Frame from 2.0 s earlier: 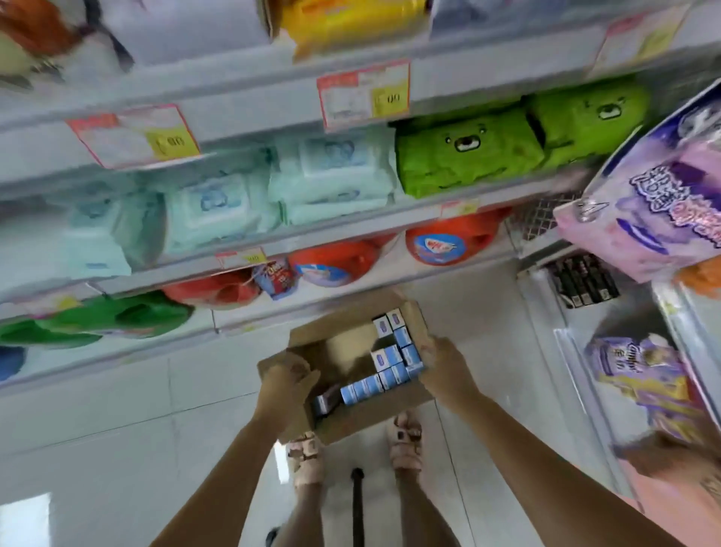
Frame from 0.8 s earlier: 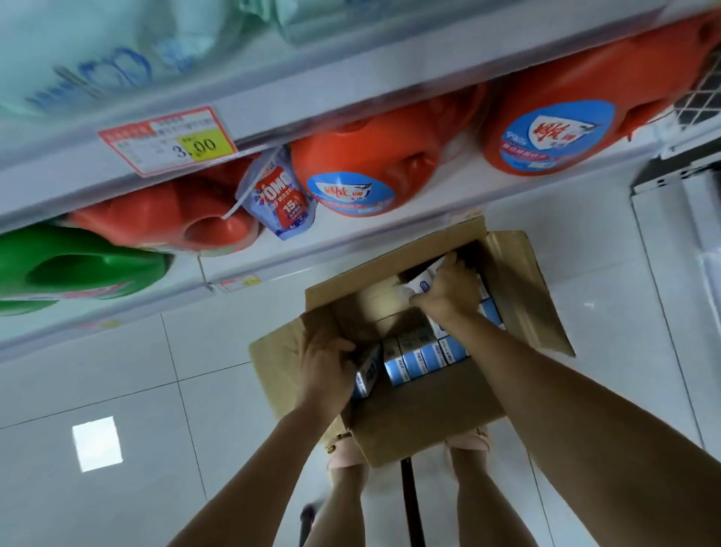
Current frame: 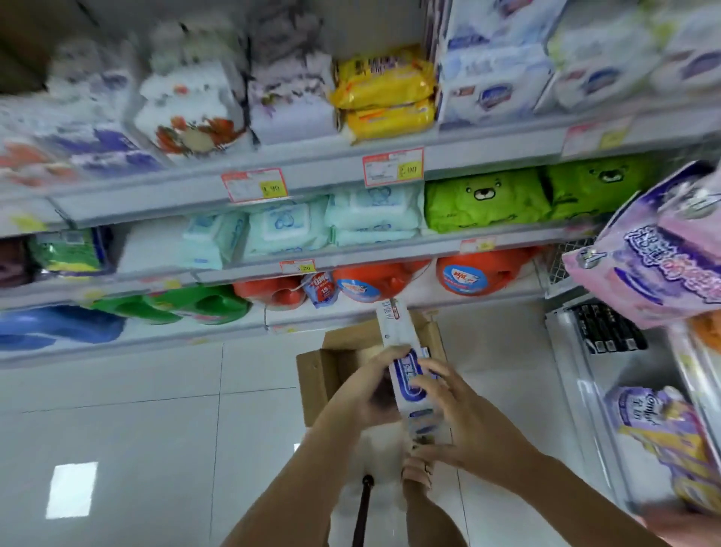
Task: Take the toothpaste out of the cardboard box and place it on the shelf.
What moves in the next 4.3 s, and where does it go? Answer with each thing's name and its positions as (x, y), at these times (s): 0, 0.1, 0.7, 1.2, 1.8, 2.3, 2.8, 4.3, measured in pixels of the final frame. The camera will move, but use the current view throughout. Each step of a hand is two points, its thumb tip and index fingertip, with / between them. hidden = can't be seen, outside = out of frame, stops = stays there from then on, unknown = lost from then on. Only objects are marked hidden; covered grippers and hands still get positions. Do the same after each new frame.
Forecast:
pair of white baking soda toothpaste boxes: (406, 367) (407, 357) (367, 294) (261, 122) hidden hidden hidden hidden
left hand: (411, 357)/(424, 366) (423, 354)/(419, 358) (382, 266)/(361, 259) (123, 36)/(206, 85) unknown
right hand: (406, 452)/(404, 377) (415, 416)/(424, 353) (370, 376)/(370, 287) unknown

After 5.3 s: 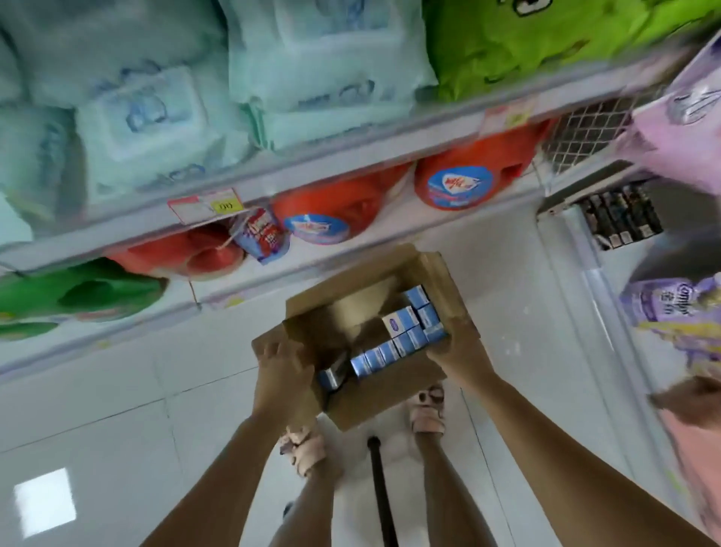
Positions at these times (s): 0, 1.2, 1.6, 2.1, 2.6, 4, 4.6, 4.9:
single white baking soda toothpaste box: (393, 324) (359, 346) (428, 405) hidden hidden hidden hidden hidden
white and blue sensitive toothpaste box: (408, 318) (382, 338) (447, 373) hidden hidden hidden hidden hidden
left hand: (301, 362)/(312, 357) (325, 365)/(325, 354) (386, 318)/(437, 332) unknown
right hand: (422, 348)/(427, 329) (366, 352)/(384, 320) (493, 498)/(473, 422) unknown

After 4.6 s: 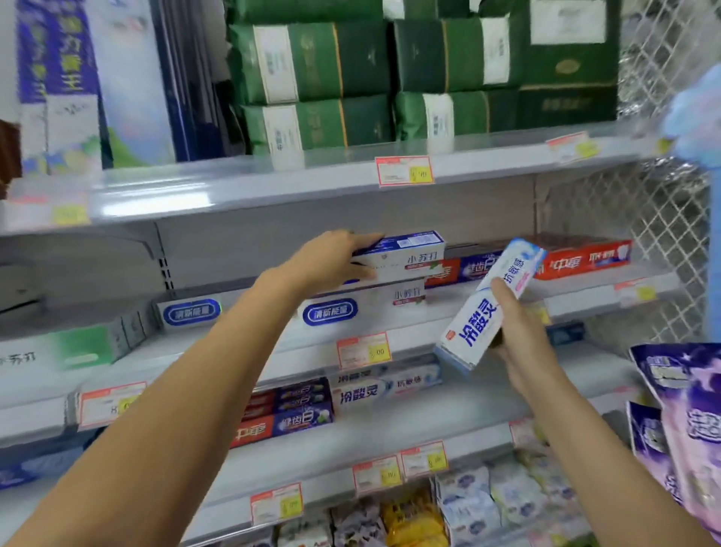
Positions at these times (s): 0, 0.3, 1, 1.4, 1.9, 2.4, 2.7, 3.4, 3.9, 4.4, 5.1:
single white baking soda toothpaste box: (383, 261) (365, 265) (365, 267) (351, 255) stops
white and blue sensitive toothpaste box: (491, 305) (475, 299) (475, 304) (491, 306) (458, 408) (485, 376) (494, 375) (481, 343) (461, 329) (462, 319) (458, 333)
left hand: (374, 267)/(385, 226) (358, 256)/(363, 243) (361, 254)/(368, 236) (471, 352)/(460, 327) (425, 431)/(399, 399) (424, 414)/(408, 389) (469, 385)/(461, 356) (472, 348)/(464, 337) (456, 335)/(449, 322) (454, 319)/(446, 312) (453, 330)/(448, 322)
right hand: (491, 282)/(478, 292) (475, 277)/(463, 295) (474, 283)/(464, 301) (490, 300)/(477, 304) (501, 413)/(506, 386) (525, 375)/(528, 356) (543, 377)/(532, 352) (564, 364)/(556, 371) (560, 365)/(556, 371) (564, 364)/(554, 369) (566, 366)/(555, 371)

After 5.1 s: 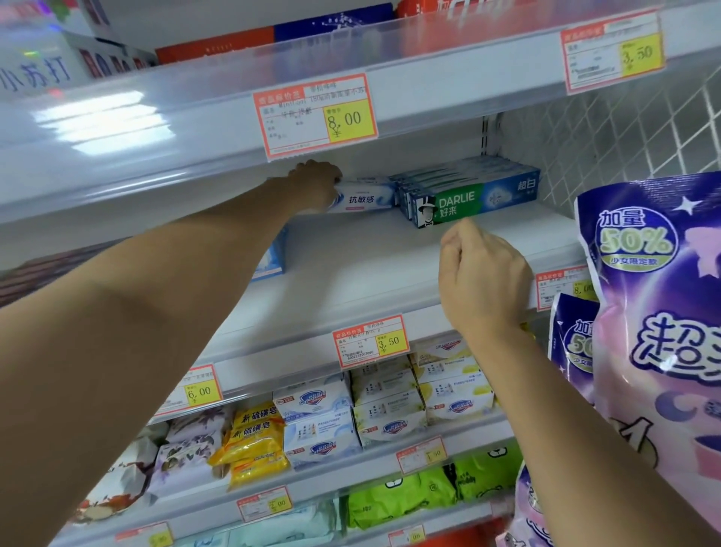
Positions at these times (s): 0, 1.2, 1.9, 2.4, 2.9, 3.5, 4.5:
white and blue sensitive toothpaste box: (347, 197) (349, 177) (337, 189) (332, 195) (334, 209) (345, 200) (329, 207)
left hand: (335, 193)/(335, 181) (348, 176)/(342, 157) (329, 193)/(327, 171) (319, 194)/(321, 174) (319, 208)/(324, 192) (332, 206)/(330, 195) (479, 174)/(442, 176)

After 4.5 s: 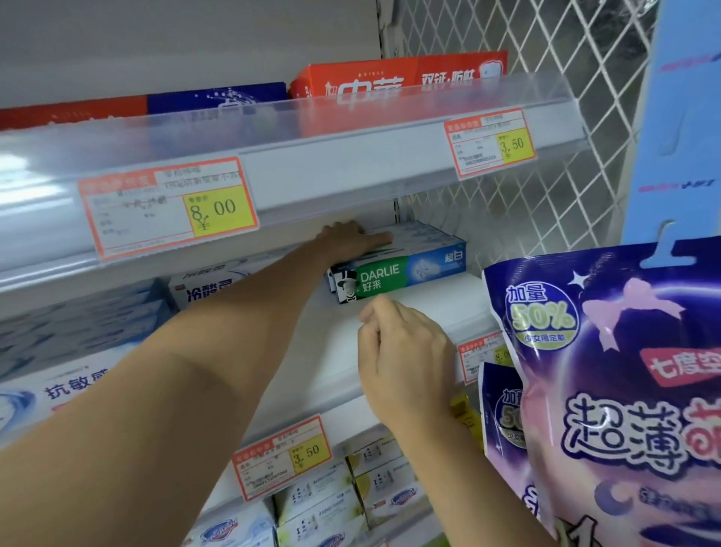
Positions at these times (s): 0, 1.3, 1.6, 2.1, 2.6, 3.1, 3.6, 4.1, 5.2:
white and blue sensitive toothpaste box: (237, 282) (237, 282) (271, 268) (262, 268) (247, 273) stops
left hand: (393, 238)/(359, 238) (354, 235)/(329, 217) (274, 266)/(254, 255) (254, 271)/(244, 259) outside outside outside outside outside
right hand: (377, 316)/(365, 323) (380, 314)/(371, 331) (380, 313)/(371, 330) (378, 315)/(371, 331) (267, 339)/(282, 344) (8, 354)/(114, 323) (61, 327)/(104, 357) (116, 317)/(162, 306) (111, 297)/(89, 315)

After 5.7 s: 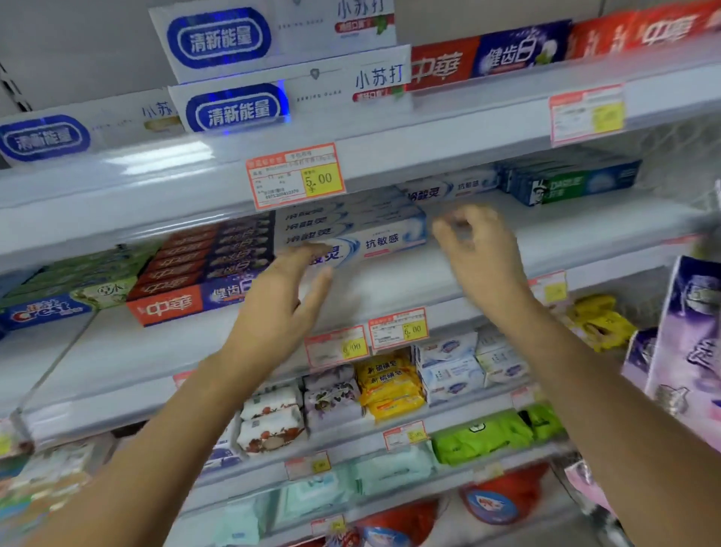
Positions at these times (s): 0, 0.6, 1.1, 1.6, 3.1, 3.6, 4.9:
bunch of white and blue sensitive toothpaste boxes: hidden outside outside outside outside outside (652, 314)
left hand: (330, 263)/(336, 253) outside outside outside outside outside (648, 394)/(658, 325)
right hand: (439, 216)/(439, 226) outside outside outside outside (564, 542)/(528, 518) (679, 249)/(617, 248)

